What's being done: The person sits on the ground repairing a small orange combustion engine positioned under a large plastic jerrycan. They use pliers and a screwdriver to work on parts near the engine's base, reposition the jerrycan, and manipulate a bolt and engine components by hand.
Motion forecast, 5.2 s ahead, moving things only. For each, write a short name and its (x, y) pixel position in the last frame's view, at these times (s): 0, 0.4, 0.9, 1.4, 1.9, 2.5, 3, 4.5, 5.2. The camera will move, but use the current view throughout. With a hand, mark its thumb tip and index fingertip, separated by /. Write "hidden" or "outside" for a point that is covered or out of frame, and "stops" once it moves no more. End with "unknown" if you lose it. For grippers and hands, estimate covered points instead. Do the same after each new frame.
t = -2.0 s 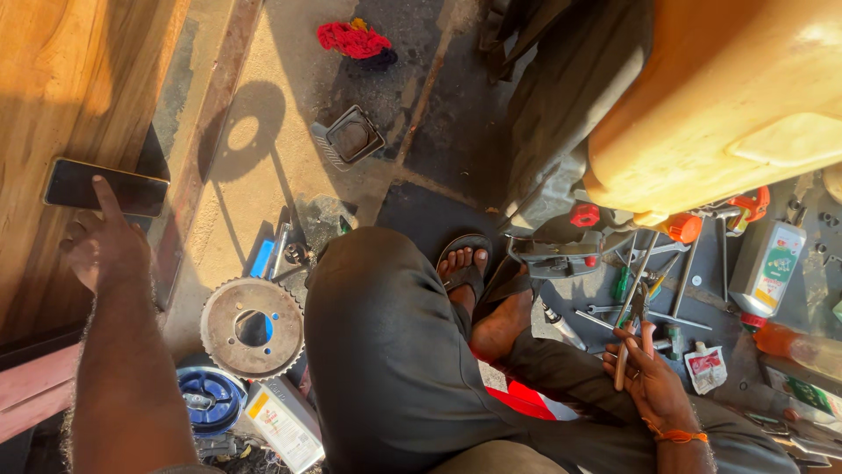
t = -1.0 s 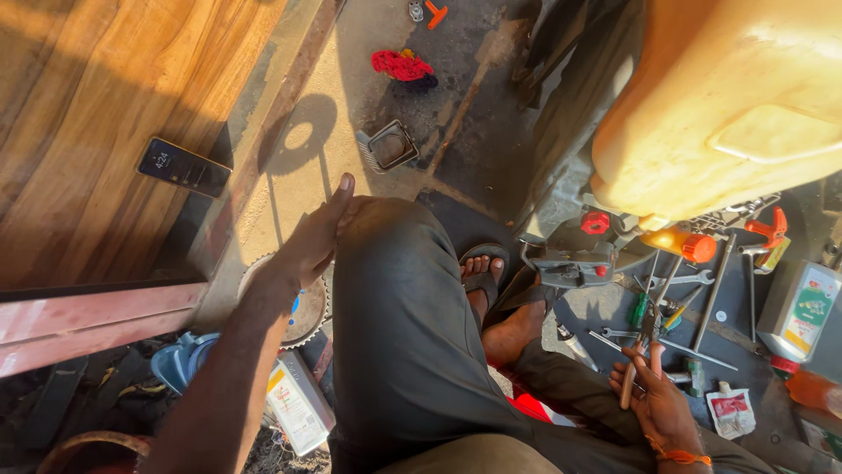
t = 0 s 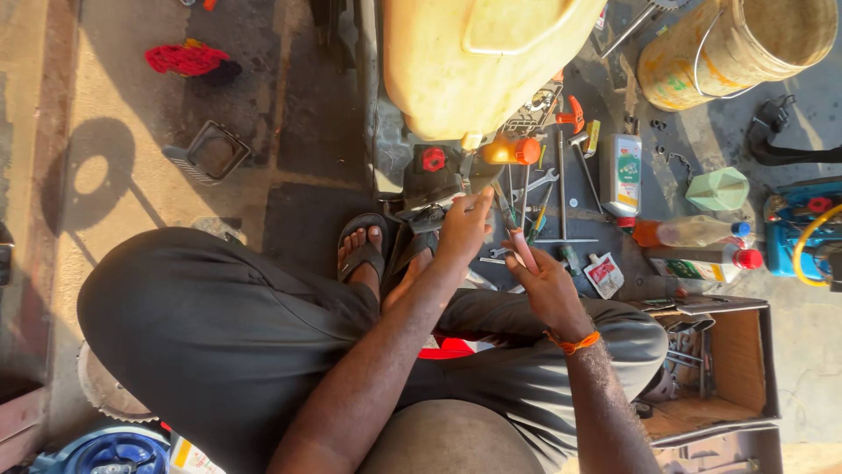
pliers with pink handles: (514, 233) (511, 207) (509, 203) (506, 197) (508, 200) (508, 203) (506, 205) (508, 201) (507, 210)
left hand: (489, 189)/(491, 198) (495, 182)/(511, 186) (495, 182)/(511, 188) (489, 183)/(507, 184) (482, 169)/(462, 151) (474, 165)/(470, 151) stops
right hand: (509, 262)/(507, 246) (509, 237)/(516, 214) (507, 235)/(511, 207) (513, 225)/(538, 208) (515, 228)/(534, 226) (511, 230)/(515, 244) (517, 218)/(507, 252) (508, 231)/(506, 237) (515, 220)/(511, 245)

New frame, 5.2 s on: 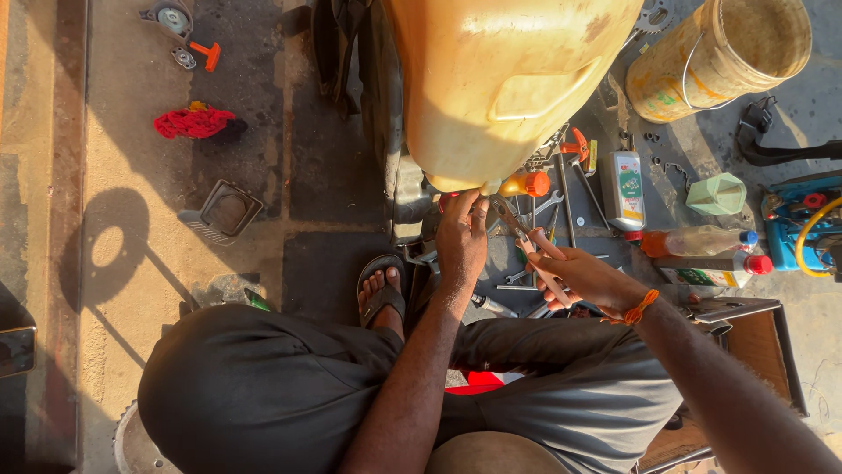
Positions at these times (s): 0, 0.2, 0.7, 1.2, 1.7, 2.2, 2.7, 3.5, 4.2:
pliers with pink handles: (524, 242) (527, 247) (522, 239) (520, 249) (525, 232) (523, 229) (528, 231) (532, 238) (526, 269)
right hand: (534, 253)/(531, 276) (534, 249)/(533, 284) (541, 251)/(523, 265) (527, 272)/(519, 255) (530, 262)/(536, 220) (531, 259)/(536, 219) (536, 258)/(554, 256) (538, 265)/(537, 280) (534, 276)/(520, 283)

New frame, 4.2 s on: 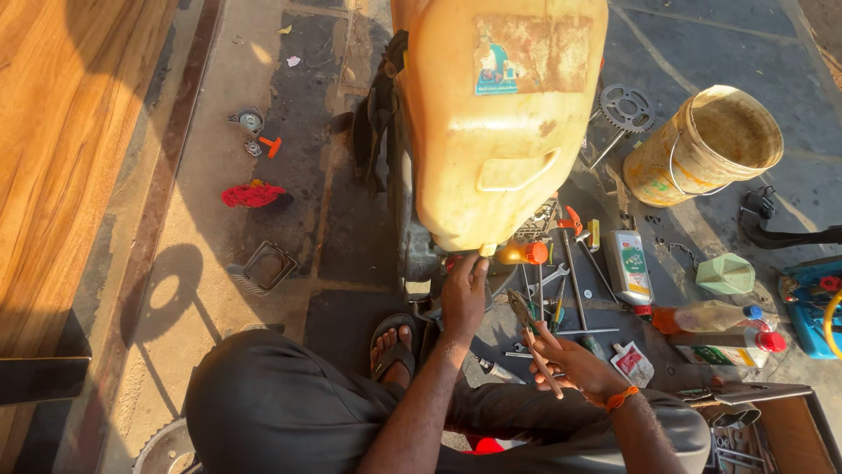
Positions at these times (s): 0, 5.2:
right hand: (540, 340)/(528, 350) (420, 311)/(432, 295)

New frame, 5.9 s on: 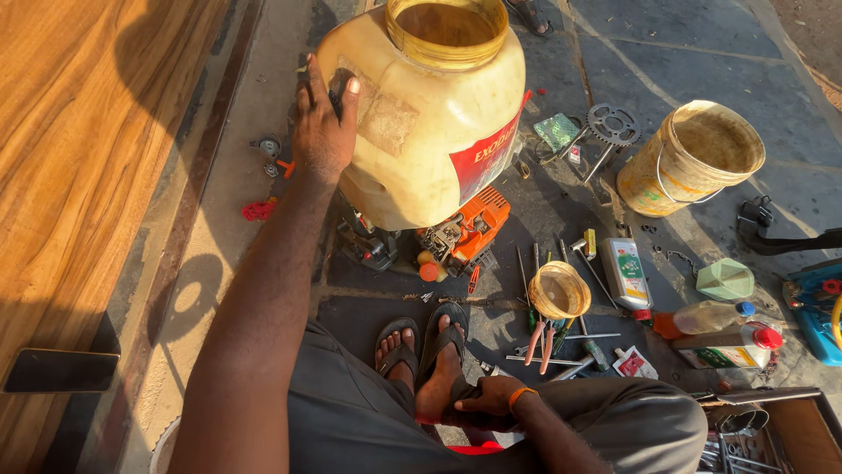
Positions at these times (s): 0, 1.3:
left hand: (356, 88)/(306, 59) (373, 318)/(433, 347)
right hand: (454, 407)/(484, 400) (454, 399)/(481, 383)

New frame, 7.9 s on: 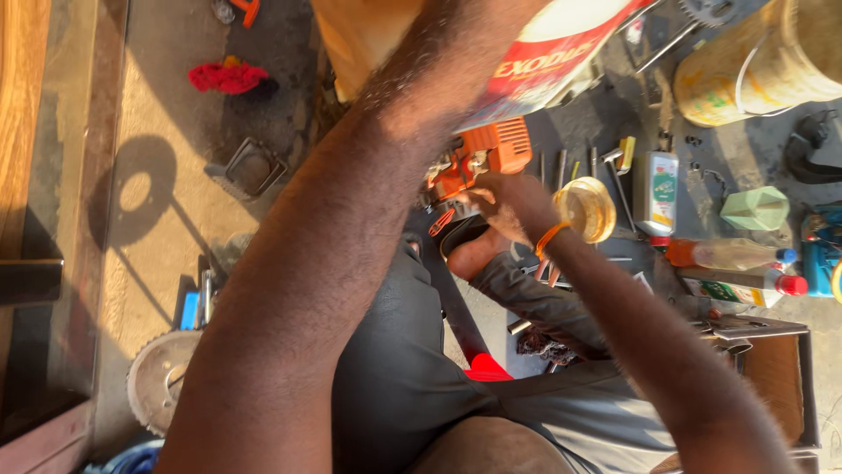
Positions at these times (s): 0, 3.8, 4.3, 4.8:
short metal socket tool: hidden (697, 332) (558, 243) (524, 274)
right hand: (471, 197)/(478, 190) (719, 341)/(707, 342) (565, 254)/(568, 246) (523, 276)/(529, 273)

